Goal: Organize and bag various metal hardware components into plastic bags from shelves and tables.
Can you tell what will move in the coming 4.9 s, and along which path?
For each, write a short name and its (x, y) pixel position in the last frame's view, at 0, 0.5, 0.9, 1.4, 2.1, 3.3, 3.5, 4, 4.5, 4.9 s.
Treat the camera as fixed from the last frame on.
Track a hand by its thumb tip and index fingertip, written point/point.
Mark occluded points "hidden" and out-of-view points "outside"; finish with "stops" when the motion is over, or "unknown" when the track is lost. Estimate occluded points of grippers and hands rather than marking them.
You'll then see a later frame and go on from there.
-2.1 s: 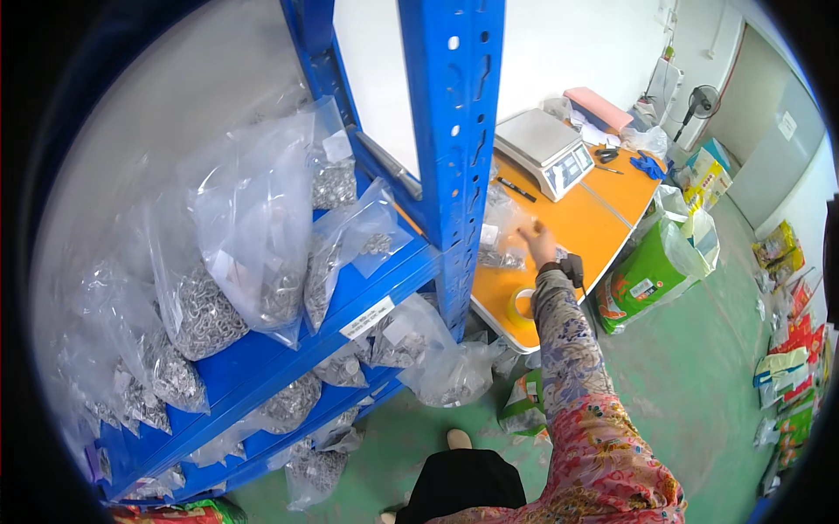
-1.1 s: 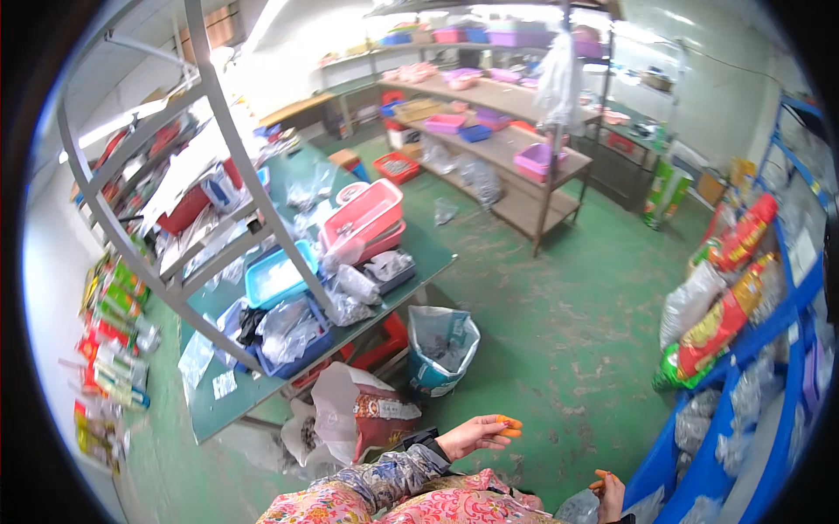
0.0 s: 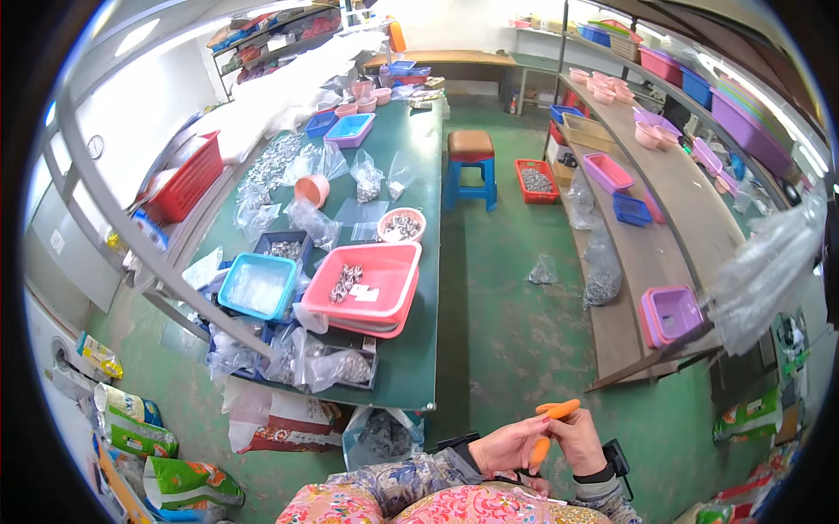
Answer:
small labeled plastic bag with a few metal parts: (399, 178) (399, 178) (399, 178) (398, 182) (415, 190) (445, 195) (444, 202) (487, 195) (479, 201) (484, 195)
small clear bag of shiny metal pieces: (366, 168) (366, 168) (366, 168) (366, 168) (361, 171) (435, 207) (448, 206) (473, 204) (494, 203) (497, 202)
left hand: (541, 416)/(562, 419) (525, 245)/(538, 242) (465, 213)/(474, 212) (417, 178)/(418, 178) (425, 183)/(424, 185) (445, 191)/(448, 189) (457, 186)/(461, 184) (485, 175)/(487, 173) (565, 207)/(559, 209) (552, 250)/(549, 248)
right hand: (546, 420)/(541, 409) (569, 252)/(560, 252) (484, 194)/(478, 190) (409, 175)/(408, 167) (371, 166)/(357, 159) (449, 154)/(424, 155) (467, 182)/(454, 195) (487, 181)/(492, 185) (491, 206)/(488, 207) (491, 200)/(486, 201)

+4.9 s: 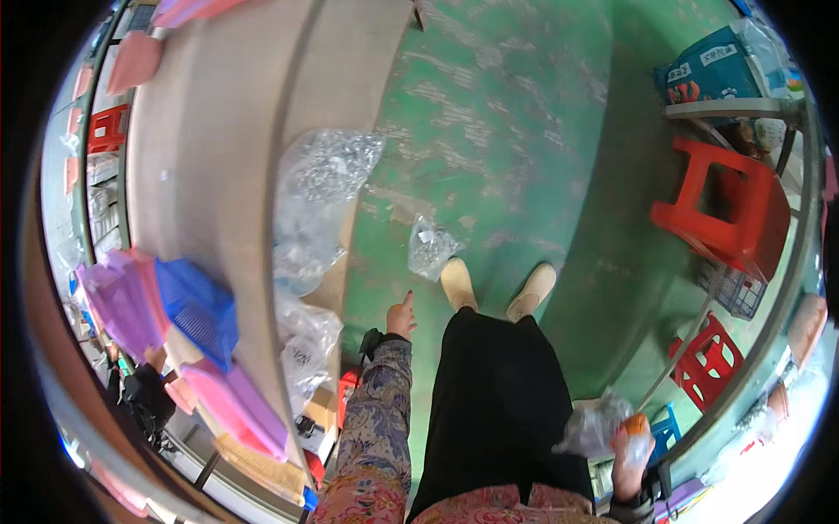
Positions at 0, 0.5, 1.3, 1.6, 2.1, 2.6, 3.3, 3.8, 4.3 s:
small labeled plastic bag with a few metal parts: (632, 443) (568, 373) (549, 394) (612, 399) (758, 426) hidden hidden hidden hidden
small clear bag of shiny metal pieces: (593, 427) (543, 370) (527, 390) (574, 402) (723, 423) hidden hidden hidden hidden
medium labeled clear bag of metal rings: (431, 248) (450, 264) (536, 333) (587, 340) (788, 333) hidden hidden hidden hidden
long clear bag of large metal rings: hidden hidden (314, 260) (359, 270) (698, 221) hidden hidden hidden hidden
left hand: (409, 292)/(409, 301) (437, 305)/(440, 305) (326, 287)/(316, 284) (332, 295)/(343, 314) (666, 266)/(642, 333) unknown
right hand: (620, 431)/(626, 427) (553, 376)/(559, 340) (549, 387)/(553, 387) (597, 393)/(604, 387) (753, 411)/(759, 410) unknown

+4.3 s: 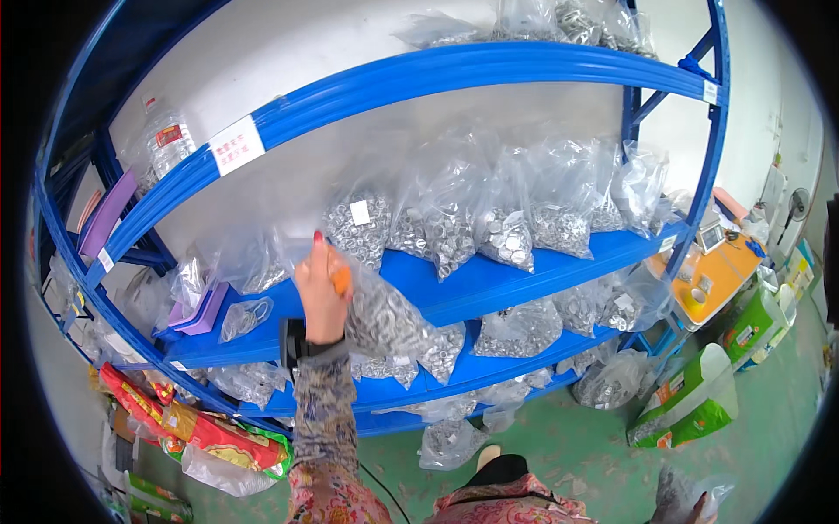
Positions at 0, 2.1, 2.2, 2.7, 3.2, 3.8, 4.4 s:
small labeled plastic bag with a few metal parts: hidden (707, 337) (718, 326) (717, 315) (741, 312) (747, 329) (743, 311)
small clear bag of shiny metal pieces: hidden (689, 374) (697, 361) (711, 338) (717, 303) (734, 334) (732, 316)
medium labeled clear bag of metal rings: (688, 495) (654, 362) (661, 348) (707, 303) (678, 270) (655, 216) (652, 217)
left hand: (317, 235)/(332, 268) (670, 361)/(675, 330) (675, 333)/(679, 321) (705, 329)/(706, 298) (660, 252)/(665, 249) (625, 181)/(633, 181) (626, 190)/(629, 187)
right hand: (703, 499)/(704, 494) (695, 347)/(693, 342) (704, 334)/(702, 329) (718, 317)/(713, 309) (738, 291)/(734, 285) (748, 308)/(745, 309) (741, 287)/(736, 291)

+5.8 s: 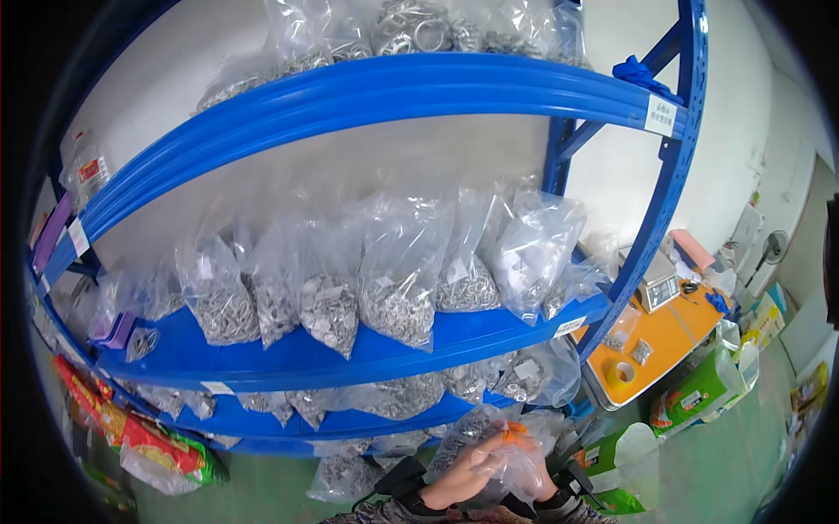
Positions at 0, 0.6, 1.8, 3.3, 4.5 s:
small labeled plastic bag with a few metal parts: hidden hidden hidden (558, 345) (582, 429)
small clear bag of shiny metal pieces: (570, 461) (586, 428) (462, 369) (520, 364) (556, 467)
medium labeled clear bag of metal rings: (478, 445) (625, 404) (415, 301) (422, 292) (434, 298)
left hand: (507, 455)/(526, 439) (440, 314)/(436, 281) (355, 317)/(358, 284) (438, 339)/(432, 306) (544, 462)/(542, 452)
right hand: (495, 460)/(493, 444) (634, 396)/(632, 387) (434, 283)/(435, 274) (547, 314)/(539, 310) (552, 438)/(550, 435)

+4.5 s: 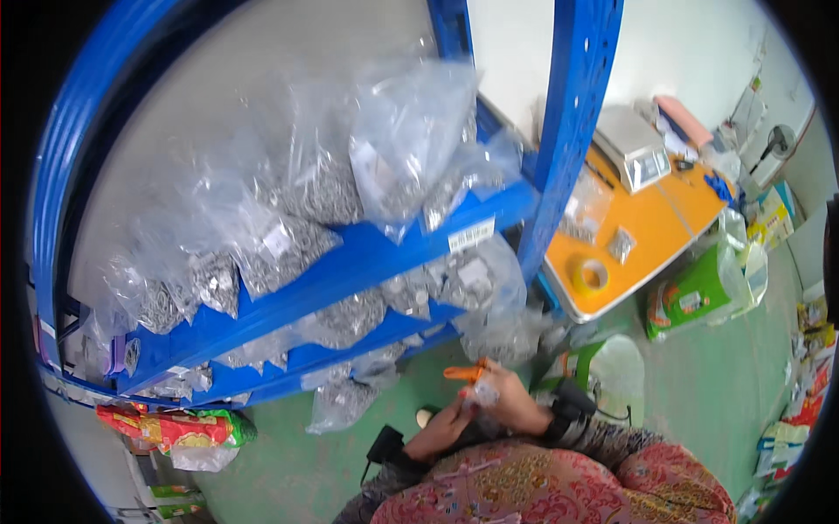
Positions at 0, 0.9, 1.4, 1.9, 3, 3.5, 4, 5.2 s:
small labeled plastic bag with a few metal parts: (482, 397) (522, 322) (607, 238) (592, 212) (602, 198) (602, 198) hidden hidden
small clear bag of shiny metal pieces: (478, 422) (527, 349) (637, 262) (647, 238) (656, 263) (634, 273) (597, 272) (337, 223)
left hand: (472, 411)/(474, 394) (510, 329)/(524, 321) (614, 241)/(616, 248) (587, 240)/(581, 220) (634, 271)/(645, 271) (595, 280)/(619, 280) (570, 300)/(581, 278) (365, 270)/(331, 242)
right hand: (463, 392)/(463, 387) (534, 343)/(536, 296) (646, 240)/(640, 244) (656, 233)/(650, 236) (674, 226)/(663, 227) (649, 273)/(654, 226) (652, 265)/(624, 217) (377, 212)/(393, 181)

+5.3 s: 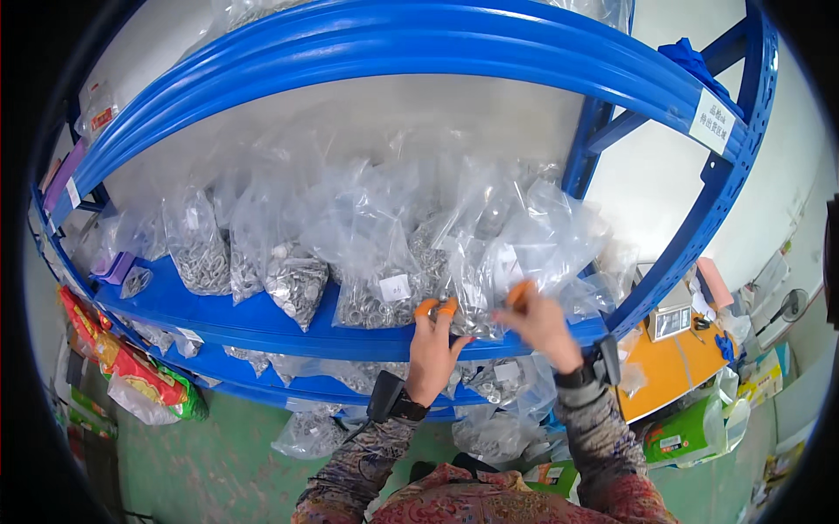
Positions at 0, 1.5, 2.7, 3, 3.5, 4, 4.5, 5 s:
small clear bag of shiny metal pieces: (469, 293) (483, 273) hidden hidden hidden hidden hidden hidden
medium labeled clear bag of metal rings: (376, 280) (395, 278) hidden hidden hidden hidden hidden hidden
clear bag of small metal fittings: hidden hidden (334, 320) (334, 320) (347, 312) (353, 312) stops
left hand: (469, 338)/(455, 303) (346, 417)/(335, 404) outside outside outside outside stops
right hand: (497, 315)/(515, 293) (421, 314)/(420, 307) (330, 391)/(319, 386) (345, 347)/(344, 338) (358, 298)/(365, 281) (353, 282)/(366, 279) (355, 272)/(362, 273) (352, 265)/(358, 269)

